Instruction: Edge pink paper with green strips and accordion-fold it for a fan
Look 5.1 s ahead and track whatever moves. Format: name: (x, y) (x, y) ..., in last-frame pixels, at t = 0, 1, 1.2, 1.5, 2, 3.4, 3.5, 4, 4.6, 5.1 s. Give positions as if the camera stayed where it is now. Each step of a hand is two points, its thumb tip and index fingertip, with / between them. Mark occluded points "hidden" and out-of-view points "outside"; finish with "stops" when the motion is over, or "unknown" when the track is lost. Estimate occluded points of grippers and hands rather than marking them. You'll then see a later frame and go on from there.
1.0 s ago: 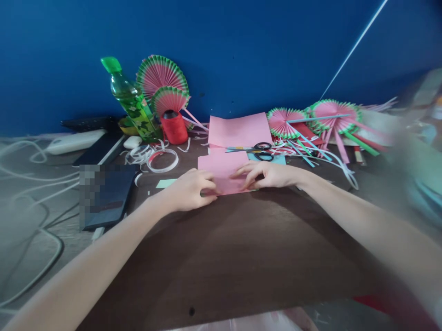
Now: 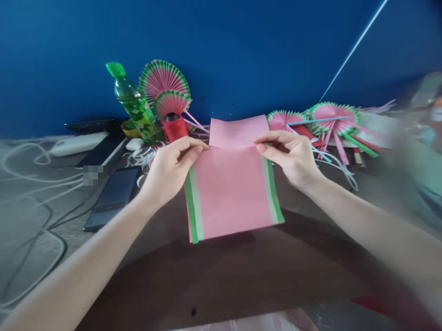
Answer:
pink paper with green edges: (232, 193) (234, 213) (234, 213) (235, 214) (237, 214) (235, 215) (235, 216) (235, 216) (235, 215) (232, 212)
left hand: (200, 148)/(206, 150) (200, 186)/(204, 186) (200, 186)/(204, 187) (199, 186)/(205, 188) (201, 189)/(208, 190) (208, 202)/(215, 195) (211, 201)/(215, 193) (211, 202)/(220, 191) (207, 199)/(211, 200) (215, 185)/(216, 183)
right hand: (256, 146)/(251, 143) (247, 182)/(244, 183) (248, 181)/(244, 184) (254, 179)/(247, 185) (255, 179)/(250, 187) (252, 194)/(232, 183) (253, 194)/(232, 184) (251, 194)/(230, 184) (252, 189)/(245, 190) (240, 183)/(242, 184)

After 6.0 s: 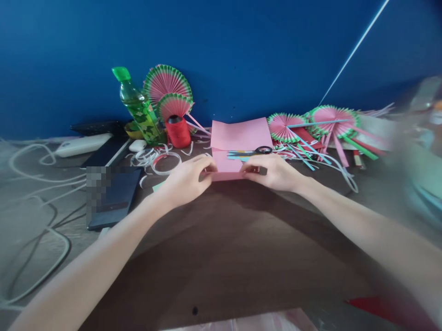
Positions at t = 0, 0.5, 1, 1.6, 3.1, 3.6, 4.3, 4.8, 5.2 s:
pink paper with green edges: (227, 171) (224, 181) (225, 181) (225, 181) (225, 181) (226, 168) (232, 204) stops
left hand: (211, 175)/(214, 176) (210, 195)/(213, 199) (211, 199)/(209, 197) (211, 200)/(210, 198) (214, 201)/(212, 200) (208, 174)/(210, 176) (206, 184)/(208, 183) (202, 187)/(206, 186) (203, 188)/(209, 188)
right hand: (244, 175)/(241, 175) (242, 188)/(246, 188) (243, 190)/(245, 189) (244, 190)/(246, 189) (243, 190)/(246, 189) (242, 175)/(239, 178) (243, 179)/(240, 182) (246, 181)/(242, 184) (252, 181)/(246, 186)

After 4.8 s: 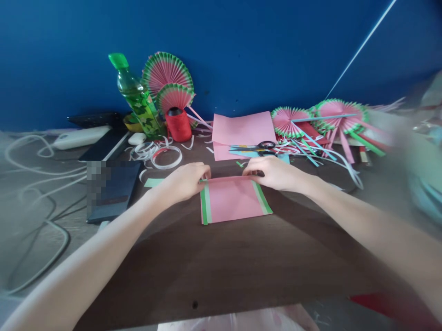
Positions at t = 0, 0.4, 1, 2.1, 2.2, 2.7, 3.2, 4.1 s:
left hand: (203, 181)/(207, 181) (203, 182)/(209, 183) (207, 191)/(212, 193) (211, 194)/(219, 186) (212, 190)/(217, 188) (214, 182)/(215, 184) (213, 184)/(216, 183) (213, 188)/(224, 178)
right hand: (248, 176)/(244, 179) (254, 176)/(248, 181) (251, 179)/(248, 185) (256, 189)/(243, 181) (255, 188)/(245, 185) (240, 178)/(240, 181) (247, 183)/(244, 188) (244, 184)/(236, 180)

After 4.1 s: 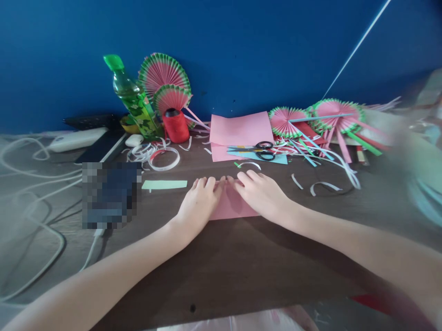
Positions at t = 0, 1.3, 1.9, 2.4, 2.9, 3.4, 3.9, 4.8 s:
pink paper with green edges: (231, 200) (230, 200) (228, 187) (228, 168) (225, 180) stops
left hand: (210, 190)/(221, 180) (209, 185)/(213, 184) (209, 173)/(215, 173) (212, 175)/(212, 178) (213, 186)/(213, 189) (214, 190)/(212, 191) (214, 192)/(214, 190) (208, 190)/(228, 194)
right hand: (242, 185)/(233, 182) (236, 179)/(237, 181) (243, 169)/(234, 169) (243, 174)/(237, 176) (241, 183)/(242, 186) (244, 187)/(246, 188) (246, 187)/(245, 189) (247, 189)/(236, 194)

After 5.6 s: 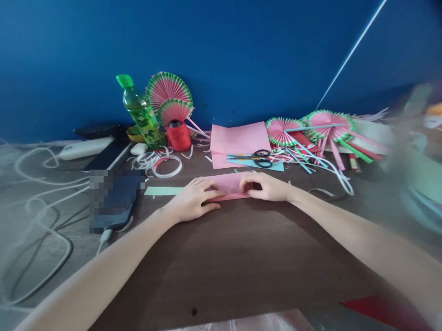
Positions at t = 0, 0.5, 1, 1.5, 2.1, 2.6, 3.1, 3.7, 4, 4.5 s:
pink paper with green edges: (229, 187) (225, 179) (226, 191) (227, 199) (229, 200) stops
left hand: (219, 205)/(226, 196) (215, 191)/(216, 180) (203, 177)/(211, 177) (206, 185)/(209, 185) (206, 189)/(207, 189) (202, 189)/(207, 190) (207, 192)/(210, 194) (209, 201)/(219, 194) (209, 202)/(216, 195) (210, 196)/(211, 200)
right hand: (248, 194)/(244, 195) (241, 186)/(235, 187) (244, 174)/(239, 176) (244, 184)/(239, 186) (242, 185)/(241, 187) (250, 184)/(242, 187) (249, 187)/(243, 192) (249, 198)/(234, 189) (251, 198)/(233, 189) (251, 199)/(245, 199)

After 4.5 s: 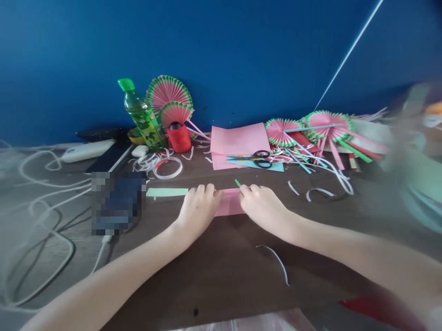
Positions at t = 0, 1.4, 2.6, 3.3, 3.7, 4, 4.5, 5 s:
pink paper with green edges: (231, 202) (228, 183) (227, 187) (226, 187) (225, 187) (224, 187) (225, 188) (228, 187)
left hand: (211, 196)/(212, 200) (212, 177)/(220, 170) (215, 190)/(215, 192) (213, 192)/(226, 193) (210, 191)/(225, 195) (205, 191)/(223, 194) (209, 192)/(220, 184) (216, 194)/(213, 192)
right hand: (251, 199)/(245, 199) (241, 176)/(239, 177) (243, 188)/(242, 190) (244, 190)/(236, 191) (244, 192)/(236, 196) (248, 189)/(233, 194) (249, 190)/(233, 193) (243, 193)/(235, 189)

